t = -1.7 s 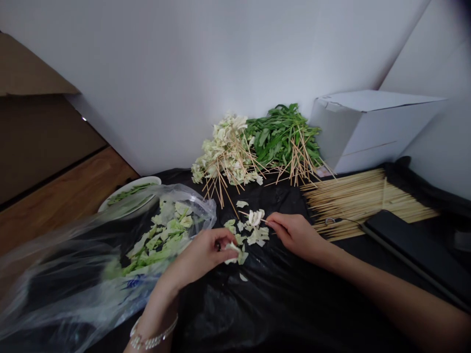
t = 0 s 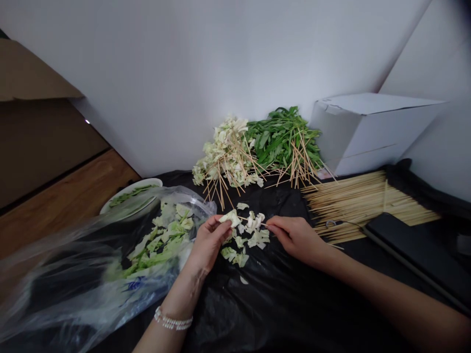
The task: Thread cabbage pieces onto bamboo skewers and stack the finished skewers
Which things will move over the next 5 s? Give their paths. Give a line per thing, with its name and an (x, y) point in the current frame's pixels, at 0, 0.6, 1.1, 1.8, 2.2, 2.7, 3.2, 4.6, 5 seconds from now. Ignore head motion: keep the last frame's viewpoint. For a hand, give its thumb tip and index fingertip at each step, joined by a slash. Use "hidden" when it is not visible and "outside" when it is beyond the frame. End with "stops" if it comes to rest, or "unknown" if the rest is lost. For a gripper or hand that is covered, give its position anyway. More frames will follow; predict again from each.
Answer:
bamboo skewer with cabbage: (261, 224) (259, 227) (260, 228) (259, 224) (263, 212) (264, 213) (264, 213) (259, 226) (259, 224)
pale green cabbage piece: (230, 218) (234, 218) (238, 220) (245, 219) (246, 207) (246, 208) (247, 208) hidden hidden
small pale cabbage piece: hidden hidden hidden hidden hidden (264, 235) (261, 236) (230, 218) (238, 219)
left hand: (234, 222)/(226, 220) (237, 224)/(231, 223) (238, 226)/(234, 225) (243, 229)/(237, 218) (255, 248)/(266, 234) (237, 241)/(252, 231) (260, 250)/(266, 245) (234, 222)/(230, 218) (239, 224)/(235, 219)
right hand: (269, 228)/(265, 233) (267, 231)/(265, 237) (268, 231)/(266, 238) (269, 228)/(266, 233) (274, 219)/(270, 222) (274, 219)/(270, 222) (274, 220)/(269, 223) (268, 230)/(266, 235) (268, 228)/(266, 234)

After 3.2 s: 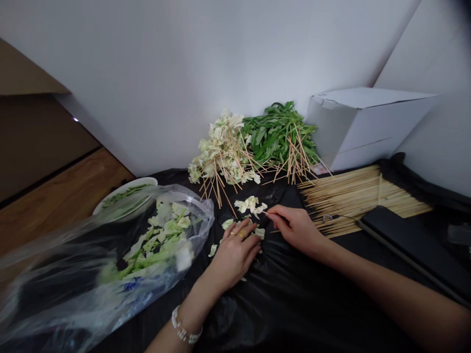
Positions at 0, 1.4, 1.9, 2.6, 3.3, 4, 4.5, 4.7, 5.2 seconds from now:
bamboo skewer with cabbage: (261, 210) (256, 223) (256, 221) (256, 222) (259, 214) (258, 217) (254, 227) stops
small pale cabbage piece: (258, 233) (227, 216) (235, 216) (240, 218) (242, 209) (240, 212) hidden hidden hidden
small pale cabbage piece: hidden hidden hidden (244, 247) (241, 245) (224, 216) (228, 217) (230, 218) (233, 218)
left hand: (257, 247)/(263, 242) (231, 220)/(227, 216) (236, 221)/(232, 217) (236, 221)/(228, 207) (247, 250)/(249, 242) (228, 219)/(224, 214) (231, 219)/(228, 214) (233, 220)/(230, 215) (233, 221)/(232, 214)
right hand: (270, 216)/(266, 220) (265, 227)/(263, 231) (265, 225)/(264, 231) (267, 225)/(267, 233) (269, 219)/(268, 226) (268, 221)/(266, 229) (264, 229)/(263, 238) stops

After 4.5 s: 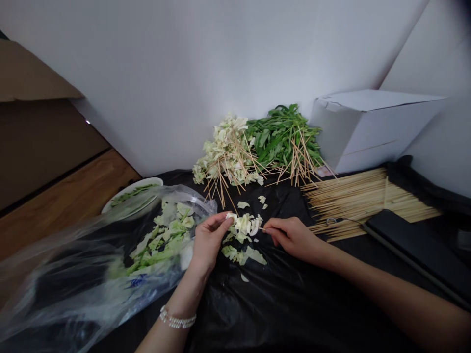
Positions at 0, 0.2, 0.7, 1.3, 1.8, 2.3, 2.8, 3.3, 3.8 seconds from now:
bamboo skewer with cabbage: (258, 227) (257, 227) (258, 226) (259, 227) (259, 227) (261, 228) (259, 225) (261, 190) (325, 131)
small pale cabbage piece: (232, 218) (233, 219) (237, 218) (241, 222) (243, 223) (244, 224) (243, 222) hidden hidden
left hand: (235, 219)/(231, 215) (236, 221)/(233, 215) (237, 221)/(236, 215) (238, 223)/(237, 220) (240, 224)/(240, 222) (241, 225)/(241, 223) (238, 223)/(238, 220) (237, 223)/(230, 211) (281, 282)/(290, 281)
right hand: (267, 230)/(266, 239) (267, 230)/(265, 239) (268, 228)/(267, 236) (268, 230)/(268, 238) (269, 230)/(270, 239) (268, 231)/(270, 240) (267, 228)/(265, 233) (282, 202)/(279, 207) (334, 157)/(328, 159)

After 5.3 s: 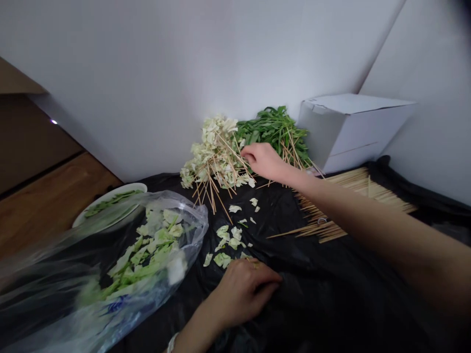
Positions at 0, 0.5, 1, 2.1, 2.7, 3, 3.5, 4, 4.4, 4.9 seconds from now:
bare bamboo skewer: (293, 231) (289, 234) (266, 218) (261, 233) (266, 258) stops
left hand: (276, 286)/(286, 285) (248, 247)/(254, 244) (219, 229)/(226, 225) (249, 258)/(246, 258) (185, 216)/(184, 215) (179, 256)/(178, 242) (163, 265)/(167, 259) (180, 274)/(179, 257) (180, 268)/(181, 257) (159, 219)/(160, 217)
right hand: (250, 158)/(240, 160) (284, 238)/(285, 233) (269, 221)/(263, 223) (266, 235)/(250, 230) (260, 261)/(252, 263) stops

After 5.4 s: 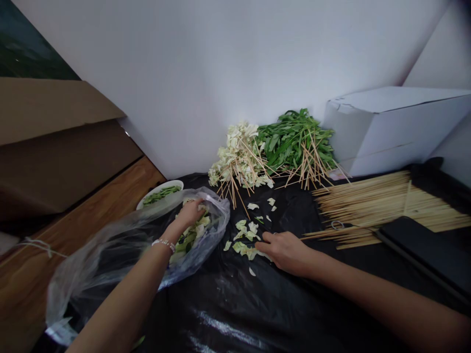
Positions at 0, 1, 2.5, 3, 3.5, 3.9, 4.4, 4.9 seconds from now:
bare bamboo skewer: (275, 249) (274, 250) (275, 249) (275, 250) (275, 250) (276, 236) (283, 203) (280, 230)
clear plastic bag of cabbage: (140, 258) (140, 258) (141, 252) (150, 252) (141, 268) stops
handful of cabbage pieces: (188, 235) (168, 249) (161, 224) (140, 208) (164, 204) (191, 200) (255, 234) (255, 234)
long dark green leaf: hidden hidden (172, 224) (159, 223) (182, 238) (214, 259) (244, 288) (241, 289)
left hand: (204, 211)/(204, 202) (188, 232)/(189, 228) (168, 225)/(164, 220) (148, 207)/(141, 203) unknown
right hand: (268, 252)/(263, 251) (267, 251)/(262, 251) (267, 250)/(263, 252) (267, 250)/(263, 252) (266, 249)/(263, 251) (271, 234)/(267, 236) (284, 204)/(279, 205) (270, 230)/(266, 231)

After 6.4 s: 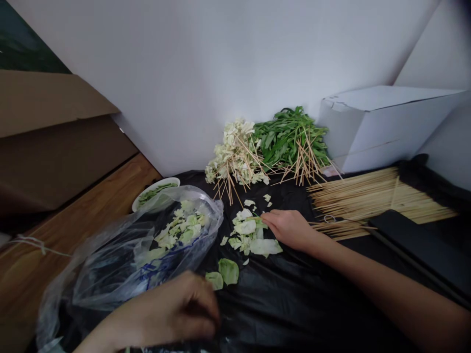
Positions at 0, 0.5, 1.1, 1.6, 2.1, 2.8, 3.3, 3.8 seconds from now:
bare bamboo skewer: (276, 222) (271, 206) (269, 209) (275, 223) (272, 227) (263, 223) (263, 215) (258, 211)
long white cabbage strip: (266, 247) (266, 247) (268, 234) (258, 218) (250, 223) (234, 217) (234, 207) (229, 203)
left hand: (213, 334)/(215, 346) (255, 249)/(252, 247) (261, 238)/(261, 232) (263, 226)/(260, 223) (265, 236)/(259, 232) (241, 221)/(244, 220) (246, 215)/(242, 213) (237, 211)/(234, 209)
right hand: (265, 220)/(266, 224) (271, 208)/(265, 209) (269, 212)/(265, 215) (266, 227)/(274, 233) (265, 237)/(277, 242) (262, 229)/(259, 236) (259, 226)/(255, 208) (269, 216)/(258, 209)

